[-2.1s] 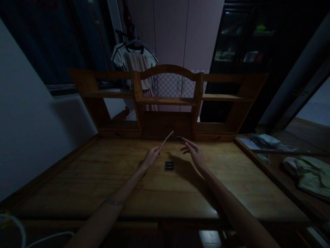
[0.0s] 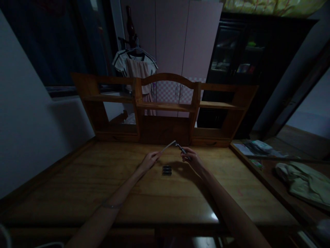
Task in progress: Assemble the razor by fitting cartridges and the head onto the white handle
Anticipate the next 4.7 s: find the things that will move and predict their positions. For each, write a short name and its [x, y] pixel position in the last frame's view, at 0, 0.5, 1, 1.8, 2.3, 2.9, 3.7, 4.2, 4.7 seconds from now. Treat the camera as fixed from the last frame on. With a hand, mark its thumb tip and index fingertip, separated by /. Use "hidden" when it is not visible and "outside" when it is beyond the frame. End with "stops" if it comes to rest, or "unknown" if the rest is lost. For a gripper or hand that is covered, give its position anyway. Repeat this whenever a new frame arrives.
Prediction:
white toothbrush with dark bristles: [164, 149] [164, 148] [165, 151] [161, 152] [151, 159] [152, 159] [153, 160] hidden hidden
black and silver razor handle: [183, 151] [183, 151] [185, 155] [183, 155] [186, 156] [187, 157] [186, 157] [187, 151] [182, 156]
single dark razor cartridge: [167, 170] [167, 170] [167, 170] [167, 170] [167, 170] [167, 170] [169, 170] [169, 150] [170, 151]
left hand: [162, 152]/[159, 159] [162, 152]/[160, 158] [163, 154]/[162, 159] [160, 153]/[161, 156] [151, 158]/[148, 159] [167, 169]/[169, 167] [167, 170]/[168, 169] [170, 149]/[169, 148] [170, 152]/[170, 151]
right hand: [184, 156]/[181, 150] [184, 152]/[180, 151] [184, 151]/[179, 153] [184, 152]/[177, 155] [186, 152]/[179, 153] [186, 153]/[179, 154] [185, 153]/[179, 155] [184, 153]/[185, 152] [181, 151]/[179, 161]

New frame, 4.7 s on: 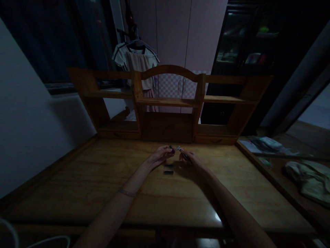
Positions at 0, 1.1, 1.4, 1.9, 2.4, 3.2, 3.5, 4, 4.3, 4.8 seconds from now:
single dark razor cartridge: [172, 149] [174, 156] [174, 156] [174, 157] [175, 155] stops
left hand: [172, 151]/[172, 149] [173, 158]/[175, 156] [173, 158]/[175, 156] [173, 159]/[175, 158] [174, 158]/[175, 155] [174, 154]/[176, 153] stops
right hand: [183, 150]/[181, 160] [180, 157]/[186, 165] [180, 157]/[186, 164] [180, 159]/[185, 167] [180, 158]/[182, 165] [186, 150]/[185, 159] stops

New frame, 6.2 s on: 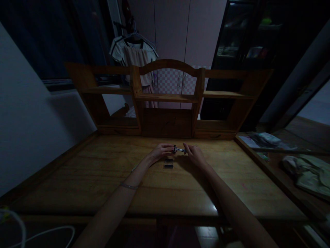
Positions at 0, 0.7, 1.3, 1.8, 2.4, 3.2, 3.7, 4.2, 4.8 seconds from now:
black and silver razor handle: [184, 151] [184, 151] [184, 151] [184, 150] [184, 151] [184, 150] [182, 150] [192, 143] [256, 165]
clear tray of razor cartridges: [169, 164] [169, 164] [169, 164] [169, 164] [169, 164] [169, 164] [169, 164] [169, 164] [206, 159]
single dark razor cartridge: [175, 149] [175, 149] [175, 148] [175, 148] [175, 148] [174, 147] [173, 145] [189, 134] [246, 150]
left hand: [174, 149]/[176, 148] [174, 148]/[175, 147] [174, 148]/[175, 147] [174, 147]/[175, 147] [174, 149]/[176, 146] [173, 146]/[175, 145] [172, 144]/[174, 144] [167, 168]/[168, 155] [208, 167]/[206, 155]
right hand: [185, 145]/[184, 153] [185, 145]/[184, 153] [185, 145]/[185, 153] [185, 145]/[185, 153] [185, 145]/[185, 153] [185, 145]/[185, 152] [181, 150]/[181, 150] [192, 143]/[190, 143] [255, 160]/[253, 162]

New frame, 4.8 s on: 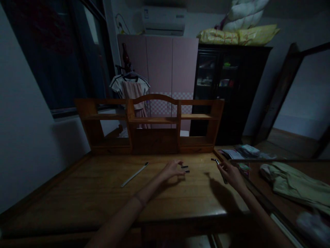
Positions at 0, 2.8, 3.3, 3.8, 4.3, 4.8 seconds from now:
white toothbrush with dark bristles: [135, 175] [135, 175] [135, 175] [135, 175] [196, 175] [142, 172]
black and silver razor handle: [221, 170] [228, 185] [224, 182] [224, 182] [222, 180] [181, 174]
clear tray of razor cartridges: [185, 169] [214, 181] [214, 181] [214, 181] [214, 181] [177, 175]
single dark razor cartridge: [213, 159] [220, 174] [218, 173] [218, 173] [216, 173] [176, 168]
left hand: [185, 175]/[184, 165] [200, 175]/[196, 178] [129, 188]/[128, 195] [201, 193]/[200, 187] [200, 188]/[204, 185] [141, 176]/[143, 176]
right hand: [218, 165]/[219, 168] [235, 184]/[234, 184] unknown

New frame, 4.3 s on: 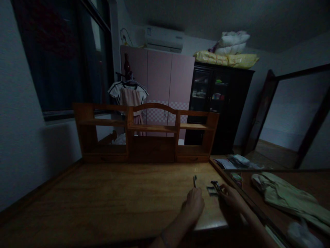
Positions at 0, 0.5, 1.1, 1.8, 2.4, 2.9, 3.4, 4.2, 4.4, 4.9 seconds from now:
white toothbrush with dark bristles: [195, 185] [140, 182] [127, 186] stops
black and silver razor handle: [220, 190] [180, 185] [165, 168] [164, 169] [165, 175] stops
clear tray of razor cartridges: [212, 191] [176, 185] [153, 186] stops
single dark razor cartridge: [214, 183] [175, 178] [160, 161] [157, 170] [159, 174] stops
left hand: [200, 199]/[203, 195] [141, 187]/[143, 187] [131, 179]/[132, 173] [155, 166]/[157, 167] [158, 173]/[160, 172] stops
right hand: [220, 192]/[220, 191] [180, 186]/[180, 183] [165, 171]/[164, 169] [167, 172]/[164, 169] [163, 176]/[162, 178] [163, 174]/[161, 177] [162, 175]/[161, 178] [162, 175]/[162, 179] stops

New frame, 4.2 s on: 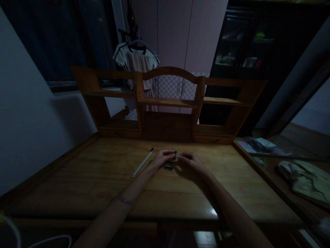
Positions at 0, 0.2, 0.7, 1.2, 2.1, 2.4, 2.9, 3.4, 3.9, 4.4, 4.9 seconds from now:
left hand: [176, 155]/[177, 153] [176, 155]/[177, 153] [176, 154]/[177, 153] [176, 154]/[177, 153] [175, 154]/[177, 152] [175, 154]/[177, 153] [176, 154]/[177, 153] [176, 154]/[177, 153] [175, 154]/[177, 153] [171, 151]/[173, 150] [171, 151]/[171, 148]
right hand: [181, 157]/[179, 161] [181, 157]/[180, 161] [181, 157]/[182, 162] [182, 156]/[182, 162] [182, 157]/[182, 162] [182, 157]/[182, 161] [182, 157]/[182, 161] [182, 156]/[183, 162] [182, 156]/[183, 162] [183, 154]/[183, 160] [185, 151]/[184, 156]

